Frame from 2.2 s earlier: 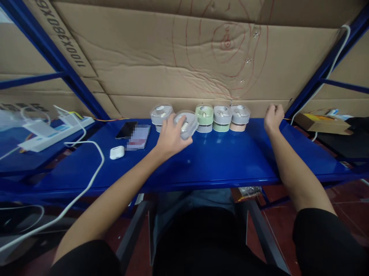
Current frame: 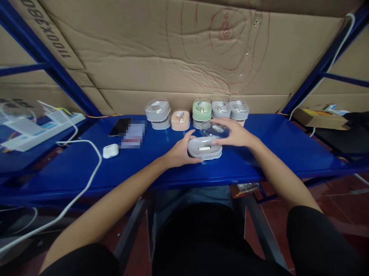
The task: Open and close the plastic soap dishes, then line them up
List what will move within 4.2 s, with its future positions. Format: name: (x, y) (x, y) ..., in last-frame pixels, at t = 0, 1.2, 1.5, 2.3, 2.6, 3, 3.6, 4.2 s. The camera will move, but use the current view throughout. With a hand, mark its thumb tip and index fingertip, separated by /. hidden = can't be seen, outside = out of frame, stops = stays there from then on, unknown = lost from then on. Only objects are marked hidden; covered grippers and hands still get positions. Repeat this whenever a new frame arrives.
gray soap dish: (205, 149) (258, 119) (252, 118) stops
peach soap dish: (180, 120) (181, 119) (182, 122) (200, 146) (201, 144) (181, 128) (198, 137) (204, 147)
clear soap dish lid: (215, 130) (258, 116) (252, 115) stops
clear soap dish lid: (180, 117) (181, 115) (182, 118) (201, 141) (223, 128) (226, 134) (227, 133) (218, 130)
left hand: (202, 162)/(197, 130) (191, 135)/(190, 119) (191, 134)/(189, 121) (203, 160)/(196, 129) (200, 155)/(201, 145) (182, 136)/(180, 134) (194, 148)/(193, 142) (203, 158)/(197, 133)
right hand: (210, 144)/(206, 123) (259, 113)/(259, 113) (255, 110)/(255, 110) (199, 159)/(192, 130) (217, 138)/(217, 122) (221, 144)/(221, 128) (222, 141)/(221, 126) (212, 144)/(209, 123)

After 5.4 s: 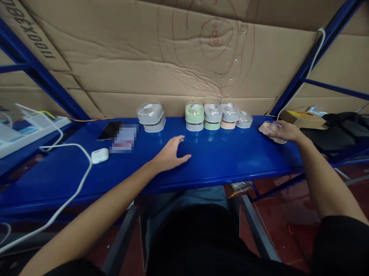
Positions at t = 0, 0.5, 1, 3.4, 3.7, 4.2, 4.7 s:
gray soap dish: (150, 113) (150, 113) (155, 112) (188, 137) (197, 148) stops
clear soap dish lid: (150, 110) (150, 110) (155, 108) (217, 136) (218, 135) (203, 140) (197, 144)
left hand: (190, 155)/(186, 137) (190, 156)/(187, 139) (167, 116)/(146, 100) (185, 148)/(184, 141) (194, 161)/(194, 152) (197, 163)/(192, 131) (197, 162)/(192, 130)

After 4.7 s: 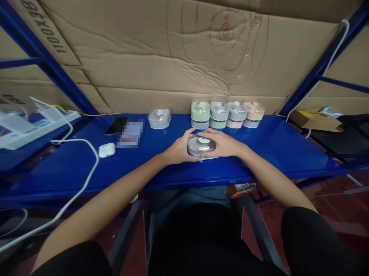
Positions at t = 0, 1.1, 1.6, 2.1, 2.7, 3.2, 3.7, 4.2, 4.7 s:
gray soap dish: (251, 123) (251, 123) (251, 123) hidden hidden (235, 123) stops
peach soap dish: (254, 110) (254, 110) (254, 110) (246, 110) (236, 110) stops
gray soap dish: (202, 146) (273, 122) (262, 120) (259, 120) (252, 119) stops
gray soap dish: (159, 118) (159, 118) (162, 117) (158, 116) (206, 142) (204, 147) (207, 143) (181, 134) (207, 144)
green soap dish: (201, 110) (201, 110) (201, 110) (189, 110) (178, 110) stops
gray soap dish: (200, 124) (200, 124) (200, 124) (190, 124) (180, 124) stops
gray soap dish: (219, 110) (219, 110) (219, 110) (209, 110) (199, 110) stops
green soap dish: (217, 123) (217, 123) (217, 123) (208, 124) (198, 124) stops
gray soap dish: (237, 110) (237, 110) (237, 110) (228, 110) (218, 110) stops
peach soap dish: (234, 123) (234, 123) (234, 123) (226, 124) (216, 124) stops
clear soap dish lid: (254, 107) (254, 107) (254, 107) (246, 107) (236, 107) stops
clear soap dish lid: (202, 143) (273, 119) (262, 117) (259, 117) (252, 116) stops
clear soap dish lid: (159, 114) (159, 114) (162, 113) (158, 113) (207, 138) (214, 133) (227, 127) (226, 136) (231, 127)
left hand: (201, 161)/(197, 128) (200, 154)/(198, 132) (170, 118)/(156, 106) (165, 119)/(150, 111) (203, 154)/(205, 123) (202, 158)/(206, 130) (202, 152)/(206, 146) (179, 144)/(175, 140) (202, 157)/(202, 148)
right hand: (201, 159)/(193, 136) (277, 118)/(277, 118) (264, 115)/(265, 113) unknown

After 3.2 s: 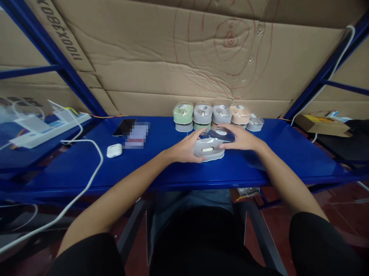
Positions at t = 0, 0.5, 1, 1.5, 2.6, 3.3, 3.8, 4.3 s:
gray soap dish: (209, 150) (209, 145) (185, 137) (209, 147) (212, 150) (210, 148) stops
clear soap dish lid: (217, 136) (231, 130) (230, 139) (235, 131) (218, 135) (210, 145) stops
left hand: (206, 161)/(210, 133) (205, 155)/(209, 148) (183, 146)/(179, 142) (205, 160)/(206, 150) (210, 163)/(207, 131) (208, 164)/(205, 137) (207, 162)/(204, 136) (207, 163)/(205, 140)
right hand: (218, 149)/(213, 128) (227, 139)/(225, 128) (230, 151)/(224, 133) (228, 142)/(226, 127) (216, 150)/(211, 126) (211, 161)/(201, 137) (207, 160)/(202, 136) (206, 161)/(201, 136)

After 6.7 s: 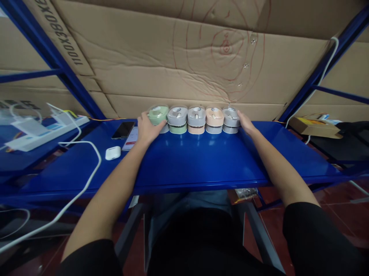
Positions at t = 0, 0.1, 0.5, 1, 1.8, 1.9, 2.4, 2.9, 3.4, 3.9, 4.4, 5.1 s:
gray soap dish: (231, 117) (231, 116) (230, 115) (222, 113) (204, 148) (205, 149) (188, 133) (182, 137) (202, 143) (208, 149) stops
clear soap dish lid: (231, 113) (231, 112) (230, 112) (222, 109) (220, 131) (228, 130) (224, 139) (224, 140) (225, 139) (226, 138) (219, 140) (206, 144)
left hand: (165, 123)/(151, 113) (164, 122)/(150, 114) (164, 122)/(150, 111) (185, 128)/(177, 114) (203, 160)/(205, 140) (202, 160)/(205, 148) (190, 140)/(186, 137) (182, 149)/(178, 141) (200, 154)/(198, 145) (204, 162)/(204, 150) (204, 164)/(205, 145) (204, 164)/(201, 129)
right hand: (236, 109)/(231, 112) (232, 110)/(237, 108) (224, 124)/(233, 110) (224, 123)/(224, 104) (215, 140)/(211, 127) (220, 137)/(218, 128) (222, 150)/(219, 134) stops

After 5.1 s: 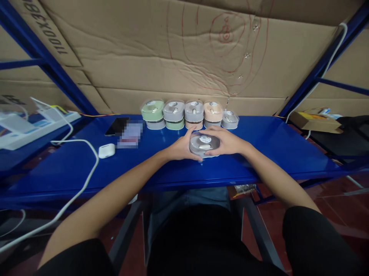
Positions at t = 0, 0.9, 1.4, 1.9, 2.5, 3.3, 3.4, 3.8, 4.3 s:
gray soap dish: (229, 120) (230, 118) (233, 130) (214, 152) (215, 145) (198, 126) (210, 137) (215, 152) (212, 152)
gray soap dish: (204, 145) (189, 137) (191, 137) (184, 136) stops
clear soap dish lid: (230, 117) (230, 116) (233, 127) (214, 143) (230, 127) (229, 129) (232, 129) (230, 128) (212, 148)
clear soap dish lid: (205, 141) (190, 134) (193, 134) (184, 133) stops
left hand: (203, 161)/(199, 125) (189, 148)/(184, 128) (193, 143)/(196, 136) (208, 167)/(209, 132) (205, 159)/(212, 149) (196, 141)/(197, 131) (203, 151)/(206, 140) (208, 166)/(213, 144) (209, 167)/(206, 132)
right hand: (205, 156)/(195, 133) (223, 121)/(228, 111) (224, 127)/(234, 118) (220, 161)/(204, 135) (225, 137)/(225, 125) (225, 140)/(227, 126) (226, 140)/(226, 125) (226, 140)/(226, 125) (216, 166)/(199, 141)

